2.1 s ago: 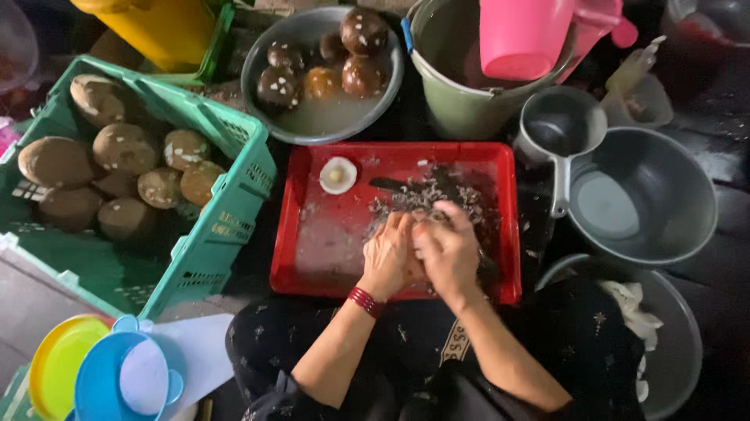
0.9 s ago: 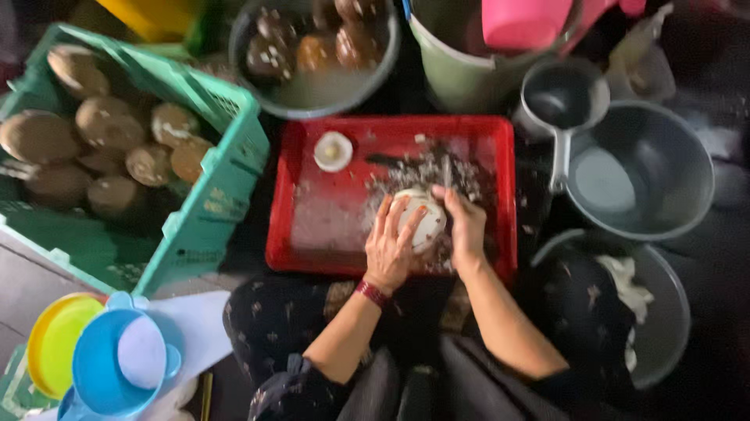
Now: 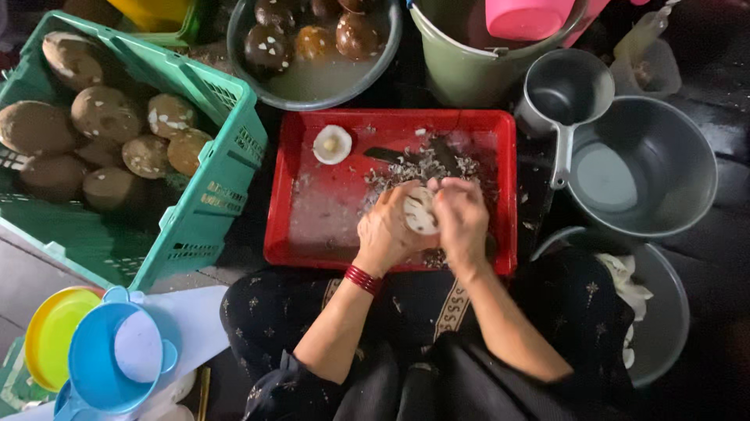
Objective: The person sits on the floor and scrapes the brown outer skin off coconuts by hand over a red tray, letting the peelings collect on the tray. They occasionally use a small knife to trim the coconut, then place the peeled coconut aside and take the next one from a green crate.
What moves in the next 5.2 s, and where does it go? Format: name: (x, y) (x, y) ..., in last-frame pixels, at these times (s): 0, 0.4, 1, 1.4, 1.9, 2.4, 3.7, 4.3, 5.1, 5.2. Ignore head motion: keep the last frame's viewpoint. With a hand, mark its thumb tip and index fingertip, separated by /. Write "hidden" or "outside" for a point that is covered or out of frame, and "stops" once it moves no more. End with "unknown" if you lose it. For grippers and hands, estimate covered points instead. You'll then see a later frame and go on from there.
partly peeled coconut: (417, 215) (416, 210) (423, 214) (416, 194) (408, 199) (422, 205) (420, 198) (429, 199) (419, 211) (429, 211)
small dark-handled peeling knife: (436, 187) (445, 184) (457, 179) (458, 151) (385, 191) (428, 177) hidden hidden (426, 182) (444, 168)
left hand: (434, 238)/(415, 187) (429, 230)/(418, 181) (434, 237)/(423, 184) (411, 223)/(429, 171) (427, 212)/(404, 164) (439, 226)/(423, 174) (441, 212)/(420, 166) (440, 223)/(429, 160) (434, 233)/(420, 179) (439, 240)/(419, 183)
right hand: (438, 198)/(432, 189) (425, 205)/(426, 207) (441, 185)/(435, 180) (452, 168)/(442, 165) (422, 188)/(420, 179) (428, 184)/(424, 177) (427, 173)/(421, 173) (436, 173)/(427, 175) (432, 177)/(427, 170) (436, 171)/(426, 172)

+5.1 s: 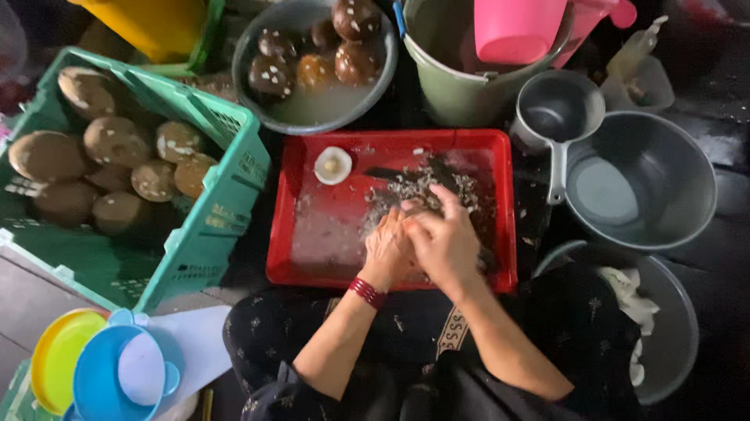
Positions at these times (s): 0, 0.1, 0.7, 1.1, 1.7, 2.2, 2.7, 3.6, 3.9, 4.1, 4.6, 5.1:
partly peeled coconut: (412, 236) (422, 236) (426, 228) (427, 232) (415, 242) (403, 243) (414, 237) (405, 241) (411, 239) (414, 239) (411, 225) (413, 225)
small dark-handled peeling knife: (418, 209) (435, 196) hidden hidden (431, 208) (396, 212) hidden hidden hidden hidden (428, 194) (423, 186)
left hand: (428, 257)/(413, 206) (432, 264)/(412, 211) (426, 250)/(425, 193) (434, 255)/(420, 202) (425, 265)/(408, 212) (422, 258)/(409, 207) (418, 258)/(410, 208) (421, 256)/(402, 205) (423, 257)/(406, 209) (423, 264)/(413, 209) (427, 245)/(404, 200) (421, 246)/(412, 192)
right hand: (423, 205)/(419, 199) (428, 199)/(419, 200) (439, 194)/(425, 197) (434, 201)/(422, 208) (425, 214)/(418, 215) (414, 214)/(415, 214) (421, 205)/(412, 208) (410, 226)/(408, 220) (420, 215)/(417, 210) (419, 216)/(410, 216) (420, 205)/(412, 215) (424, 194)/(417, 198)

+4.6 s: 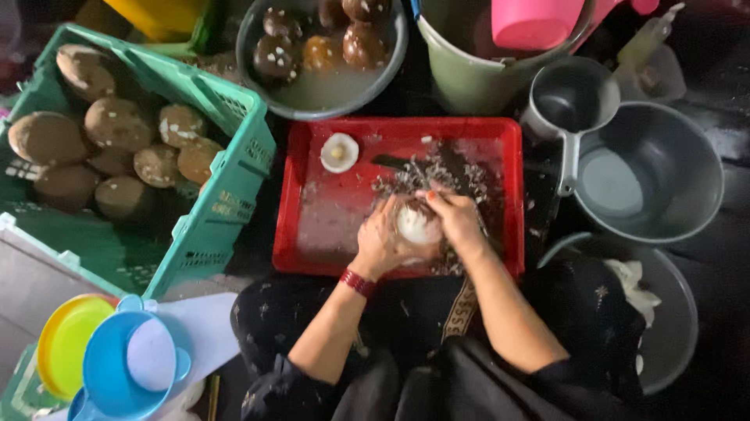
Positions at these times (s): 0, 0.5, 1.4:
partly peeled coconut: (416, 226) (419, 226) (407, 200)
small dark-handled peeling knife: (434, 194) (428, 186) (419, 171)
left hand: (431, 247)/(409, 201) (426, 248)/(418, 193) (420, 217)/(407, 172)
right hand: (425, 205)/(417, 215) (429, 194)/(421, 197) (409, 179)/(410, 173)

